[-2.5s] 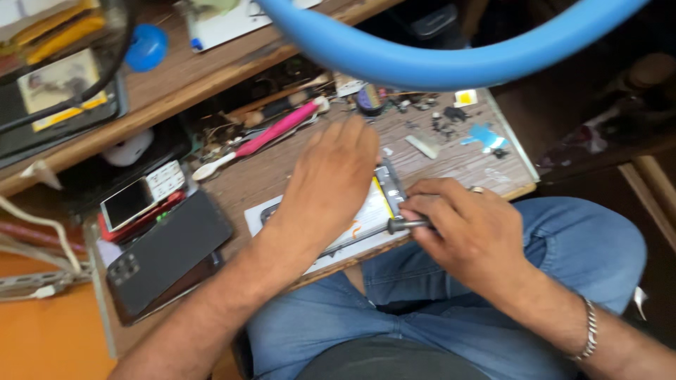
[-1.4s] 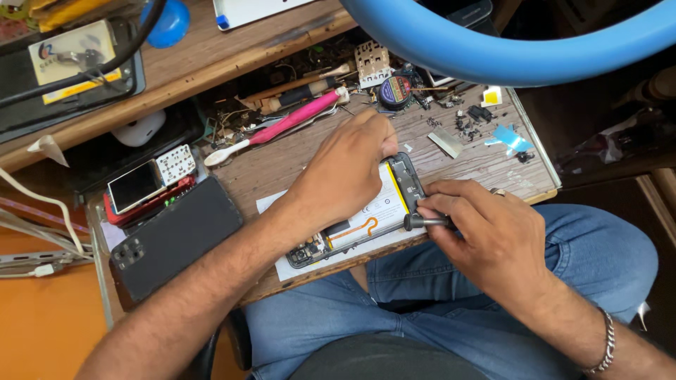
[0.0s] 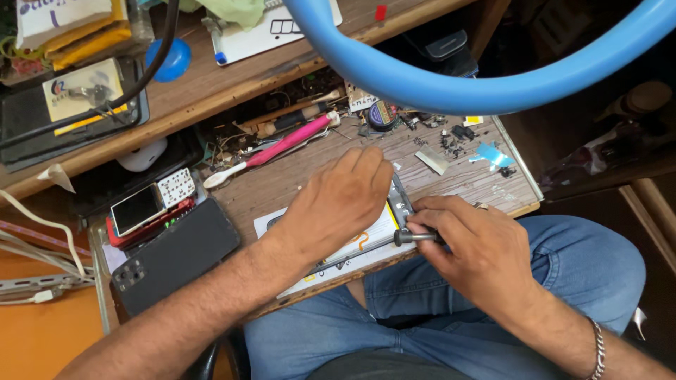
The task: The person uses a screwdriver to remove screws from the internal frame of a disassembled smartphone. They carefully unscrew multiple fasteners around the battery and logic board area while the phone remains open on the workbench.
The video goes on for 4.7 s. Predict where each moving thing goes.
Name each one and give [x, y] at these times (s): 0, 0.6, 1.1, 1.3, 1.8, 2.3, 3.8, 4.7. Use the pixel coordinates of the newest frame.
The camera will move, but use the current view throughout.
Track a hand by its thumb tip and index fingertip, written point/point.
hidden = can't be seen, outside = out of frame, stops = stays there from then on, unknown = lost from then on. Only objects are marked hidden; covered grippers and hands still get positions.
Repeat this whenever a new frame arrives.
black precision screwdriver: [428, 236] [423, 237] [428, 236] [423, 234] [449, 236] [452, 187] [409, 153] [443, 124]
left hand: [372, 191]/[373, 181] [382, 168]/[372, 166] [411, 144]/[388, 152] [465, 151]/[450, 135] [366, 213]/[370, 197] [311, 270]/[272, 200] [307, 284]/[252, 202] [312, 282]/[257, 200]
right hand: [417, 235]/[419, 219] [412, 237]/[417, 221] [418, 237]/[417, 218] [418, 236]/[417, 218] [431, 221]/[437, 211] [430, 181]/[433, 175] [392, 167]/[389, 154] [428, 158]/[489, 105]

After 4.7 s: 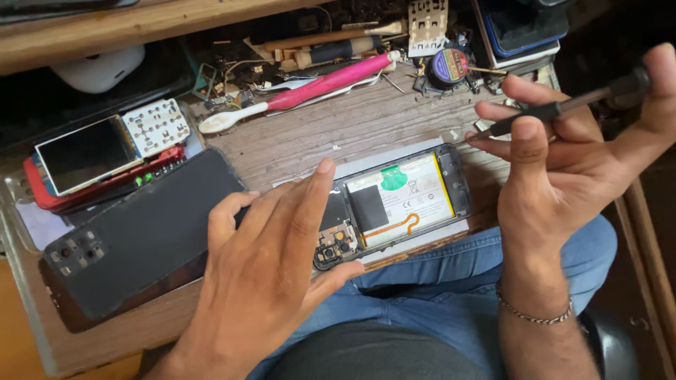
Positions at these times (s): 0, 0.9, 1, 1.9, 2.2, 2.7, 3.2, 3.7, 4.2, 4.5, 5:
black precision screwdriver: [555, 109] [547, 112] [544, 114] [535, 118] [520, 130] [509, 130] [505, 143] [507, 125] [495, 131] [505, 130] [501, 133]
right hand: [517, 144]/[633, 98] [500, 131]/[606, 101] [501, 134]/[608, 99] [492, 135]/[594, 105] [480, 142]/[574, 108] [479, 127]/[565, 95] [480, 152]/[546, 111] [501, 144]/[511, 135] [482, 133]/[499, 120] [498, 150]/[563, 98] [483, 144]/[560, 116]

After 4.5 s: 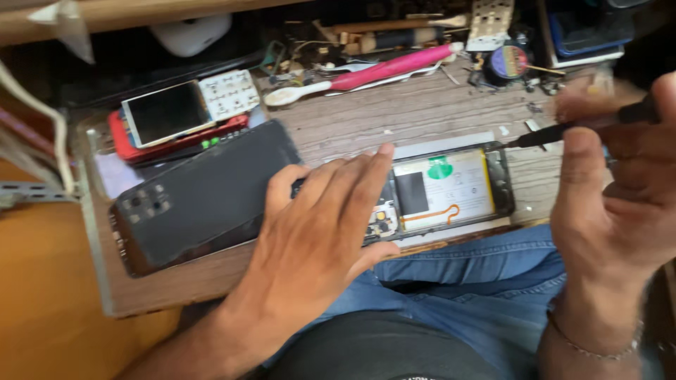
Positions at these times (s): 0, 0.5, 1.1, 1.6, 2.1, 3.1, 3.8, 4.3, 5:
black precision screwdriver: [576, 128] [572, 130] [641, 128] [590, 132] [600, 177] [586, 198] [568, 178] [558, 182] [630, 156]
small flat metal blade: [536, 129] [536, 129] [536, 129] [536, 129] [540, 134] [491, 127] stops
right hand: [564, 148]/[648, 98] [549, 141]/[645, 116] [621, 118]/[629, 99] [568, 122]/[553, 106] [582, 139]/[583, 137] [548, 164]/[555, 157] [515, 165]/[515, 150] [514, 173]/[513, 148] [642, 165]/outside

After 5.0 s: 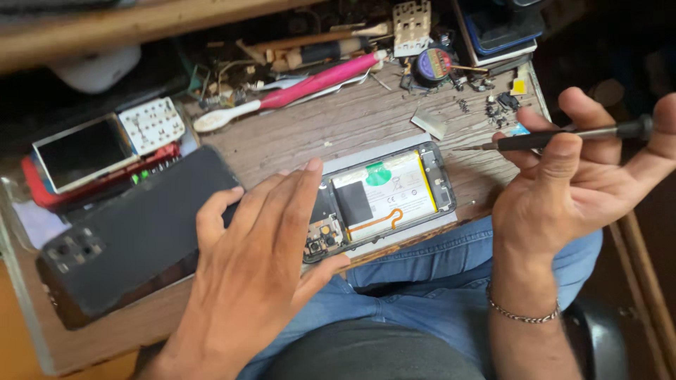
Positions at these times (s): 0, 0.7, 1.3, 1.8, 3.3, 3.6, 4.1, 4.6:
left hand: [339, 265]/[310, 166] [446, 228]/[455, 164] [443, 228]/[451, 169] [440, 227]/[452, 166] [438, 225]/[453, 168] [440, 225]/[453, 165] [443, 229]/[447, 165] [436, 226]/[445, 167]
right hand: [562, 145]/[658, 120] [553, 142]/[613, 120] [543, 137]/[600, 119] [544, 145]/[606, 133] [540, 144]/[596, 127] [543, 143]/[600, 126] stops

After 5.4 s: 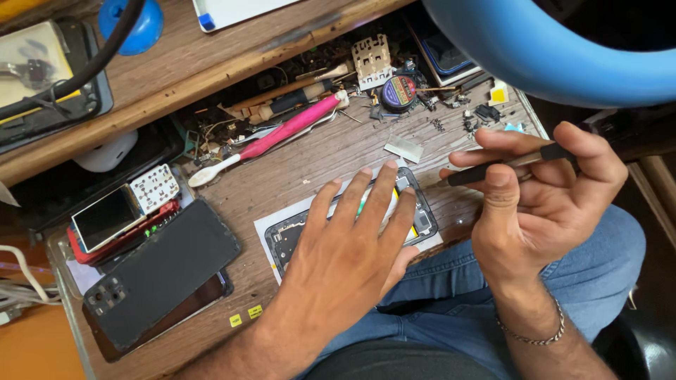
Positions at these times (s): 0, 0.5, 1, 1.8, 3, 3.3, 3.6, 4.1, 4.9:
black precision screwdriver: [505, 165] [508, 164] [496, 168] [485, 171] [436, 175] [443, 175] [454, 176] [457, 172] [467, 184]
left hand: [412, 254]/[406, 192] [407, 253]/[418, 193] [404, 250]/[409, 194] [401, 248]/[401, 195] [391, 248]/[389, 203] [402, 264]/[382, 197] [401, 265]/[375, 196] [402, 263]/[373, 194] [408, 281]/[384, 212]
right hand: [494, 163]/[551, 142] [495, 165]/[556, 148] [483, 169]/[547, 149] [476, 177]/[536, 152] [416, 196]/[468, 143] [397, 188]/[450, 122] [418, 173]/[483, 126] [444, 166]/[494, 118] [462, 205]/[515, 156]

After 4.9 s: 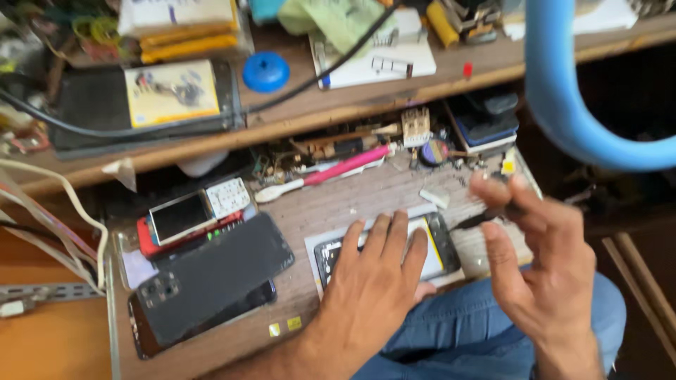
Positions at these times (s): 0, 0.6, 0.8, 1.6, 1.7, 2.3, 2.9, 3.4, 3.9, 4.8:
black precision screwdriver: [488, 215] [560, 195] [584, 188] [505, 201] [503, 200] [509, 196] [486, 259] [480, 265] [478, 270] [542, 233]
left hand: [429, 295]/[416, 235] [436, 262]/[432, 221] [426, 278]/[415, 218] [448, 308]/[433, 238] [448, 305]/[434, 234] [440, 301]/[430, 230] [434, 300]/[420, 231] [416, 275]/[419, 230] [415, 275]/[419, 231] [425, 291]/[438, 254]
right hand: [482, 232]/[525, 198] [485, 242]/[486, 212] [572, 190]/[638, 157] [488, 195]/[500, 198] [489, 195]/[500, 196] [494, 196]/[505, 193] [461, 256]/[458, 247] [470, 265]/[453, 249] [476, 263]/[449, 245] [539, 231]/[573, 211]

